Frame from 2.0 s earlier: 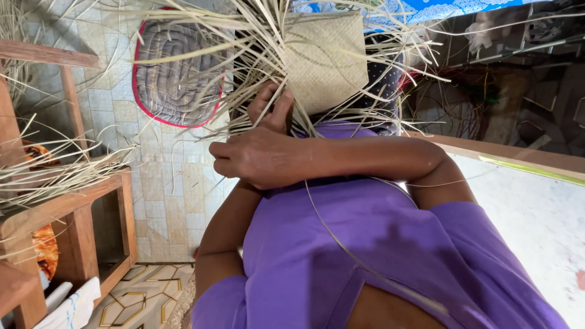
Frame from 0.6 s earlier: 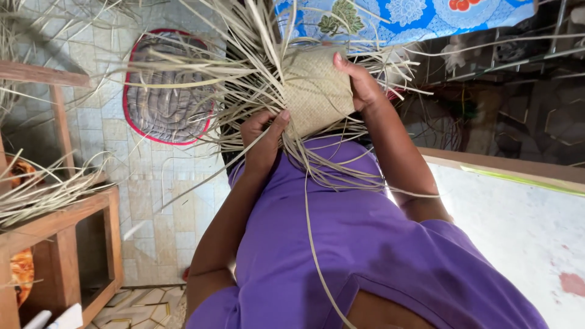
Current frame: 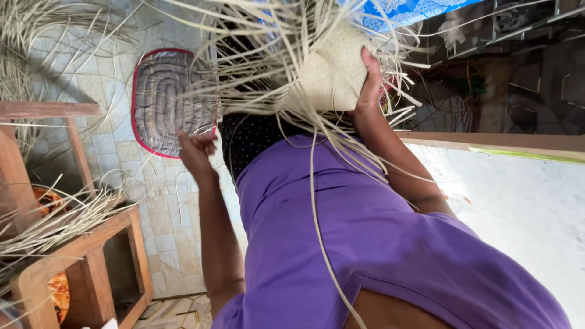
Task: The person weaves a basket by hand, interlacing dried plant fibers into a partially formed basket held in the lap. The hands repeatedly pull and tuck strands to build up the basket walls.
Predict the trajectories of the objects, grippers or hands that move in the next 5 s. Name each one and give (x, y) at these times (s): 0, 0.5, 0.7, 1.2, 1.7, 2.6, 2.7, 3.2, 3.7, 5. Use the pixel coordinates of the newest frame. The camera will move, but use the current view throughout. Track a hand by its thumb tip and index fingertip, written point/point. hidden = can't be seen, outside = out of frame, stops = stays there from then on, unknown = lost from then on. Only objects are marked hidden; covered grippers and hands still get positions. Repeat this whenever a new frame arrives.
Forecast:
partly woven straw basket with loose fiber ends: (322, 69) (324, 77) (325, 76) (315, 77) (312, 78) (290, 78) (292, 75) (295, 71) (295, 76) (300, 72)
left hand: (183, 129)/(209, 140) (278, 100)/(277, 99) (293, 96)/(288, 103) (279, 103)/(281, 107) (277, 110)/(277, 119) (274, 118)/(270, 123) (274, 119)/(273, 122) (271, 117)/(272, 123) (263, 114)/(271, 117) (275, 113)/(278, 118)
right hand: (367, 52)/(346, 41) (368, 53)/(356, 47) (366, 53)/(354, 46) (354, 50)/(343, 53) (363, 68)/(370, 60) (244, 99)/(235, 78) (258, 104)/(250, 107) (263, 113)/(259, 109) (276, 128)/(290, 133) (289, 119)/(297, 129)

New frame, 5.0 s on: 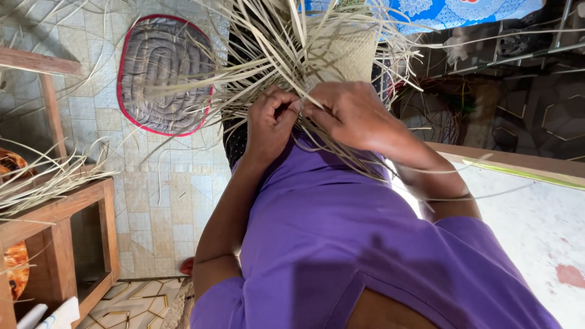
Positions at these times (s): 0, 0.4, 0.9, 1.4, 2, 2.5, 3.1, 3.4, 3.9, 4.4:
partly woven straw basket with loose fiber ends: (331, 58) (327, 56) (322, 61) (321, 62) (325, 67) (322, 59) (320, 63) stops
left hand: (297, 97)/(299, 104) (293, 99)/(292, 108) (289, 100)/(290, 102) (284, 94)/(288, 103) (291, 96)/(290, 103) (287, 96)/(288, 98) (289, 93)/(287, 99) (284, 91)/(284, 107) (283, 87)/(281, 103) (285, 90)/(279, 114)
right hand: (312, 106)/(318, 117) (281, 94)/(280, 101) (290, 78)/(288, 88) (299, 127)/(318, 131) (304, 106)/(309, 109) (284, 92)/(282, 85) (291, 72)/(279, 72) (297, 120)/(317, 118) (341, 127)/(326, 150) (296, 111)/(295, 106)

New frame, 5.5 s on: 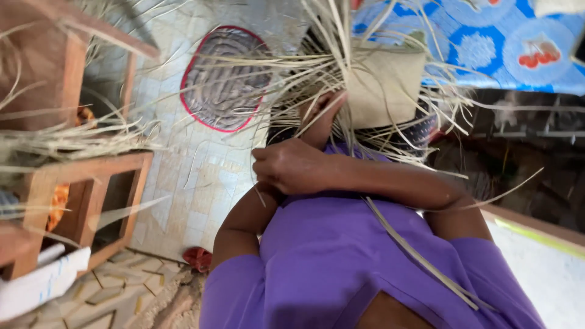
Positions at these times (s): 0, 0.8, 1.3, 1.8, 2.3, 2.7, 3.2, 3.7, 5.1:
partly woven straw basket with loose fiber ends: (377, 86) (372, 82) (389, 80) (400, 78) (399, 70) (404, 68) (402, 73) stops
left hand: (343, 93)/(342, 101) (330, 95)/(333, 95) (243, 107)/(245, 132) (339, 87)/(342, 87) (349, 76)/(349, 80) (359, 84)/(360, 86) (355, 91)/(357, 89) (354, 99)/(352, 100) (365, 95)/(368, 101)
right hand: (261, 178)/(265, 177) (285, 172)/(270, 159) (377, 152)/(379, 150) (409, 123)/(407, 117) (365, 93)/(365, 106) (367, 96)/(367, 106) (368, 93)/(365, 103) (352, 91)/(352, 88) (375, 113)/(385, 116)

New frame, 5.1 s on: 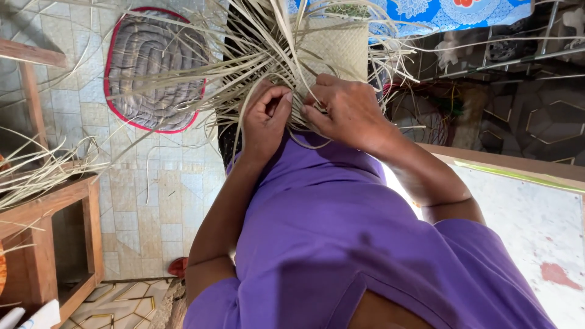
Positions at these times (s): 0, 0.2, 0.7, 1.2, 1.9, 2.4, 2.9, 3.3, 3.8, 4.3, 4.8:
partly woven straw basket with loose fiber ends: (325, 62) (325, 65) (323, 62) (321, 63) (325, 64) (319, 65) (317, 62) (318, 63) (312, 65) stops
left hand: (289, 92)/(294, 98) (293, 95)/(295, 101) (286, 94)/(290, 95) (288, 94)/(287, 97) (291, 95)/(290, 101) (289, 92)/(288, 97) (284, 94)/(282, 100) (287, 89)/(288, 99) (281, 82)/(281, 100) (272, 73)/(268, 92) outside
right hand: (304, 110)/(316, 110) (292, 94)/(302, 100) (282, 91)/(290, 84) (294, 117)/(312, 121) (289, 82)/(293, 96) (291, 85)/(302, 87) (281, 63)/(276, 68) (293, 101)/(310, 108) (349, 98)/(357, 99) (293, 113)/(299, 115) (293, 115)/(307, 118)

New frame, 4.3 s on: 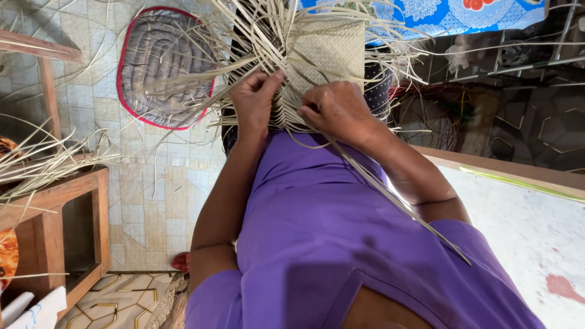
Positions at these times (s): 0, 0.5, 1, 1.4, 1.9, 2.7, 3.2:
left hand: (280, 68)/(275, 87) outside (164, 79)/(184, 81) (280, 77)/(275, 96) (279, 72)/(273, 70) (279, 74)/(274, 73) (285, 77)/(289, 90)
right hand: (300, 109)/(306, 111) (300, 110)/(313, 114) (298, 102)/(306, 107) (297, 105)/(305, 107) (289, 66)/(278, 59) (290, 71)/(291, 69) (201, 182)/(208, 180)

